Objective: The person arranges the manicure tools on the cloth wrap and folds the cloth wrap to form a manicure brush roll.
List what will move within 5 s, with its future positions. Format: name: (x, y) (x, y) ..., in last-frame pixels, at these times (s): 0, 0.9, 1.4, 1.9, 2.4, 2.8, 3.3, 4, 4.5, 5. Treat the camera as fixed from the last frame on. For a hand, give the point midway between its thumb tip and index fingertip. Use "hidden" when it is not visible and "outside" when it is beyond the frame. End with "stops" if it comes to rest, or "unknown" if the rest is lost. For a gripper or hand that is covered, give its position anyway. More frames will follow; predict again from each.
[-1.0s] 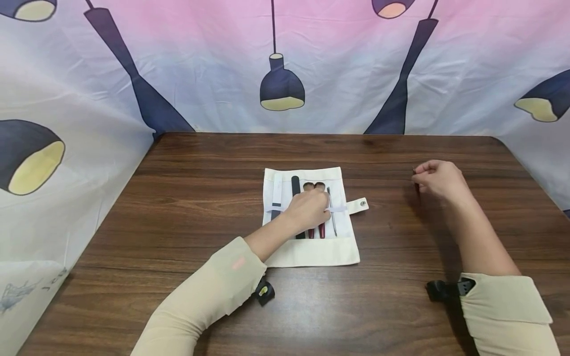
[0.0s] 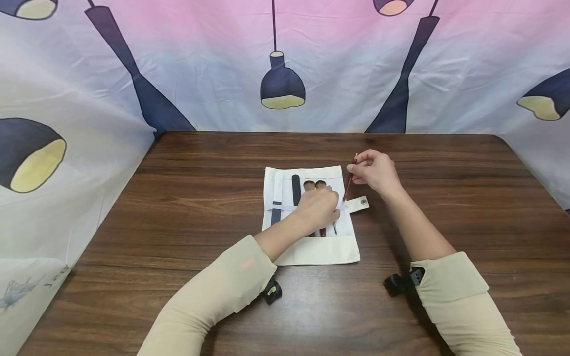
white cloth brush wrap: (311, 217) (311, 217) (311, 217) (311, 217) (311, 217) (311, 217) (307, 216) (311, 221) (326, 218) (328, 219)
thin red manicure tool: (349, 181) (343, 185) (340, 202) (343, 210) (344, 213) (342, 211) (342, 211) (342, 204) (334, 185) (330, 187)
left hand: (327, 212) (326, 212) (325, 212) (325, 212) (326, 214) (304, 186) (259, 167) (246, 182) (253, 233) (259, 251)
right hand: (346, 165) (336, 173) (332, 187) (333, 196) (333, 197) (343, 192) (351, 252) (360, 235) (369, 189) (365, 187)

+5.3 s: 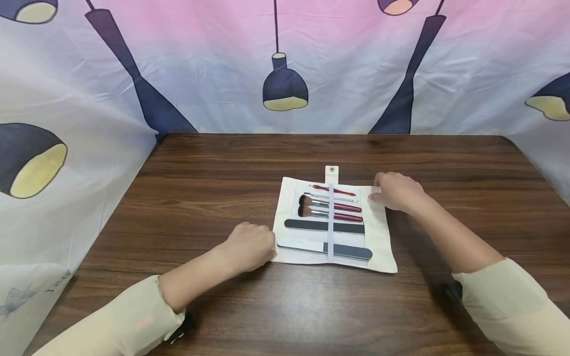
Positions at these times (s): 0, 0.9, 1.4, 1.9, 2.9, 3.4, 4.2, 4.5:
white cloth brush wrap: (332, 223) (331, 224) (331, 220) (331, 214) stops
left hand: (262, 254) (266, 258) (267, 256) (268, 242) (270, 217) (271, 216) (271, 214) (274, 209)
right hand: (368, 193) (376, 270) (377, 251) (378, 234) (377, 215) stops

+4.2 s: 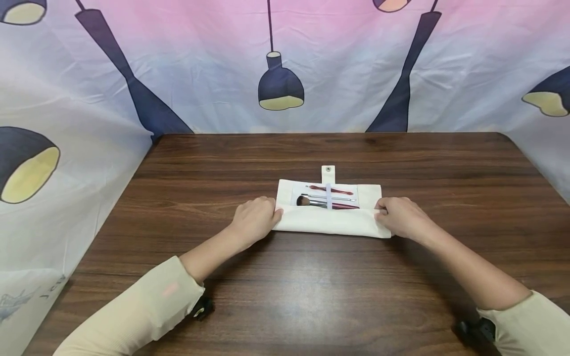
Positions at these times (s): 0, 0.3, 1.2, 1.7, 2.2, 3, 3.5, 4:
white cloth brush wrap: (331, 212) (331, 212) (331, 212) (330, 212) (330, 216) (333, 228) stops
thin red manicure tool: (330, 189) (330, 189) (330, 189) (330, 189) (331, 195) (333, 214) (334, 215) hidden
left hand: (268, 215) (271, 210) (276, 228) (274, 226) (274, 232) (273, 239) (270, 231) (270, 220)
right hand: (371, 215) (371, 215) (371, 231) (372, 228) (374, 225) (377, 226) (374, 223) (372, 217)

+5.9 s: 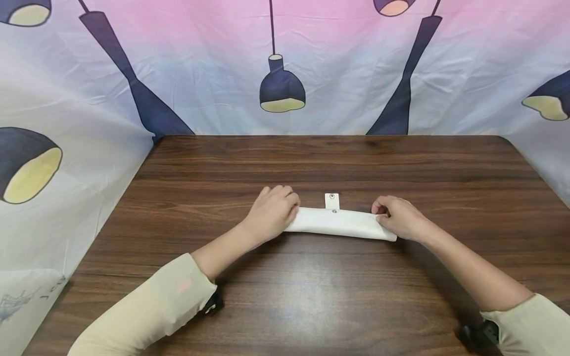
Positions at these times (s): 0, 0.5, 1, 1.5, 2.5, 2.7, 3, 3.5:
left hand: (291, 209) (310, 226) stops
right hand: (371, 217) (367, 215) (336, 192) (332, 194) (332, 213) stops

